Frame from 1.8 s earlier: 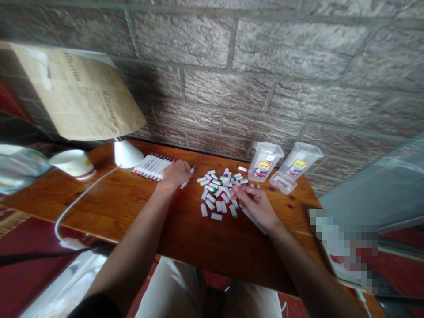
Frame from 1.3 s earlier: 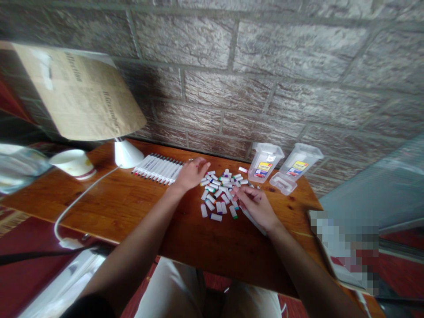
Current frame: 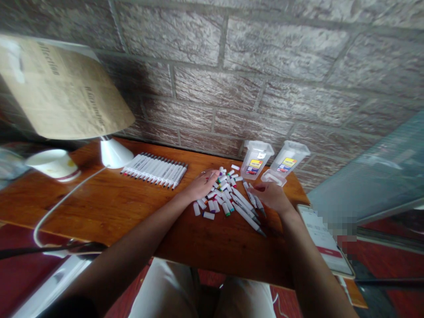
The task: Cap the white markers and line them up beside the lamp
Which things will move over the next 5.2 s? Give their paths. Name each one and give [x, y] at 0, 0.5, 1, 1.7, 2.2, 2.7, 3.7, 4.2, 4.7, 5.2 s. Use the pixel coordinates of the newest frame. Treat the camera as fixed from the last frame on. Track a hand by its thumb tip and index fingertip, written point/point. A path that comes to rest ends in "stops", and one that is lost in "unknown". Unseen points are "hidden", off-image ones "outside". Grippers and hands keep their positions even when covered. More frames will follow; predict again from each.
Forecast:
white marker: [259, 204] [257, 205] [254, 188] [238, 176] [224, 181] [225, 187] [193, 175] [189, 182] [187, 182] [183, 181]
left hand: [218, 172]/[221, 175] [217, 171]/[221, 174] [217, 168]/[216, 179] [227, 174]/[226, 185] [226, 176]/[225, 181] [229, 185]/[228, 187] [197, 169]/[194, 171] [194, 175]/[188, 173] [192, 176]/[186, 178] [188, 175]/[183, 175]
right hand: [249, 188]/[252, 193] [244, 190]/[252, 196] [255, 172]/[252, 178] [242, 189]/[240, 178] [230, 196]/[224, 190] [230, 195]/[230, 194] [231, 187]/[232, 190] [230, 188]/[230, 193] stops

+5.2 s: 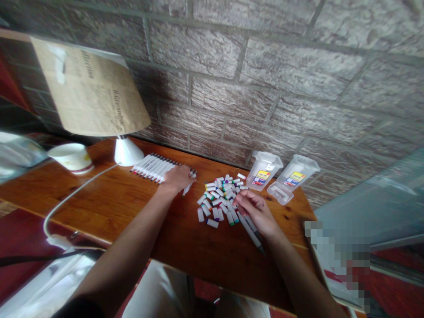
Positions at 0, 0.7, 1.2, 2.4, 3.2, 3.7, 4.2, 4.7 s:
white marker: hidden hidden hidden [257, 206] [252, 196] [243, 197] [236, 197] [226, 193]
left hand: [195, 180]/[189, 179] [208, 176]/[200, 181] [224, 190]/[213, 193] unknown
right hand: [238, 197]/[237, 203] [236, 197]/[237, 203] [238, 194]/[237, 205] [254, 195]/[253, 198] [254, 188]/[250, 187] [247, 193]/[243, 188] [240, 197]/[239, 192] [236, 196]/[235, 193]

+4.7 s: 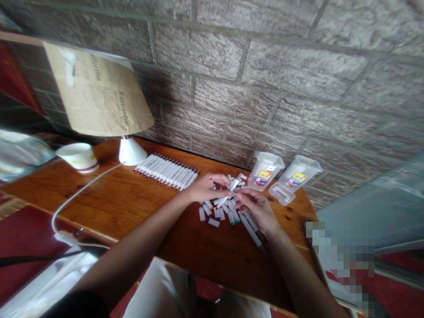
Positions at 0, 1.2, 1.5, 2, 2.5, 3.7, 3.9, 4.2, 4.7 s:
white marker: [227, 193] [192, 187] stops
white marker: [255, 217] [255, 217] [255, 217] [255, 217] [255, 217] [255, 217] [257, 214] [258, 213] [270, 201]
left hand: [230, 195]/[229, 189] [196, 182]/[194, 182] [198, 181]/[194, 181] [193, 177]/[190, 178] [198, 181]/[194, 181] [204, 178]/[199, 180] [205, 177]/[199, 180] stops
right hand: [237, 196]/[236, 193] [237, 198]/[236, 200] [239, 197]/[238, 199] [240, 195]/[241, 197] [241, 195]/[241, 196] [243, 201]/[244, 206] [243, 201]/[245, 207] [244, 202]/[246, 209] [256, 189]/[251, 196]

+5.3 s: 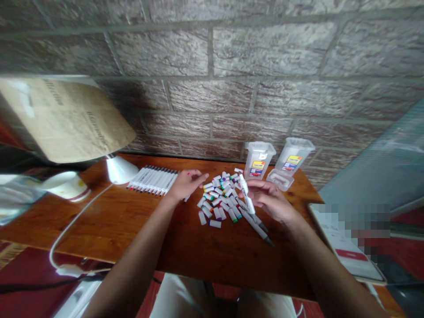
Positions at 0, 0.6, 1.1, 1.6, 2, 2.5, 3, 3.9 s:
white marker: [246, 194] [219, 207] [206, 192] [194, 193] [192, 194] [192, 193] stops
left hand: [209, 175]/[203, 185] [225, 193]/[221, 198] [215, 183]/[211, 188] [201, 184]/[195, 182] [200, 185]/[195, 185] [198, 184]/[195, 186] [199, 181]/[194, 185] [193, 180]/[187, 183]
right hand: [246, 195]/[240, 187] [227, 209]/[214, 206] [231, 197]/[222, 188] [235, 192]/[230, 187] [236, 191]/[232, 186] [237, 190]/[235, 186] [238, 190]/[235, 188] [243, 187]/[241, 186]

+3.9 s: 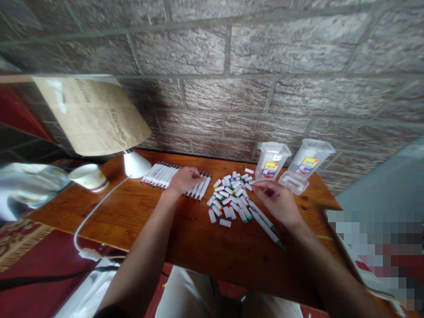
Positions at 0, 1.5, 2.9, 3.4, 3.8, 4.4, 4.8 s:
white marker: [261, 215] [265, 203] [234, 200] [212, 181] [211, 184] [209, 189] [207, 191]
left hand: [204, 178]/[198, 181] [209, 182]/[204, 184] [234, 188]/[232, 193] [214, 179]/[213, 181] [214, 181]/[210, 184] [212, 184]/[208, 186] [209, 186]/[209, 186]
right hand: [254, 188]/[251, 187] [259, 190]/[256, 190] [238, 203]/[226, 198] [249, 189]/[248, 178] [249, 188]/[251, 179] stops

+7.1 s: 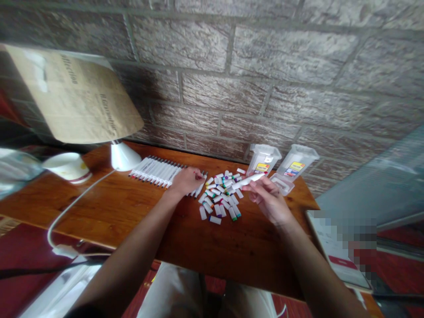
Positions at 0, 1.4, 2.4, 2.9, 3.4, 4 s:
white marker: [246, 182] [199, 188] [203, 188] hidden hidden hidden
left hand: [203, 178]/[201, 180] [200, 181]/[198, 181] [209, 179]/[204, 182] [210, 182]/[206, 186] stops
right hand: [250, 184]/[248, 178] [206, 192]/[199, 194] [213, 182]/[208, 183] [213, 174]/[210, 169] [209, 177]/[206, 172] [216, 168]/[214, 169]

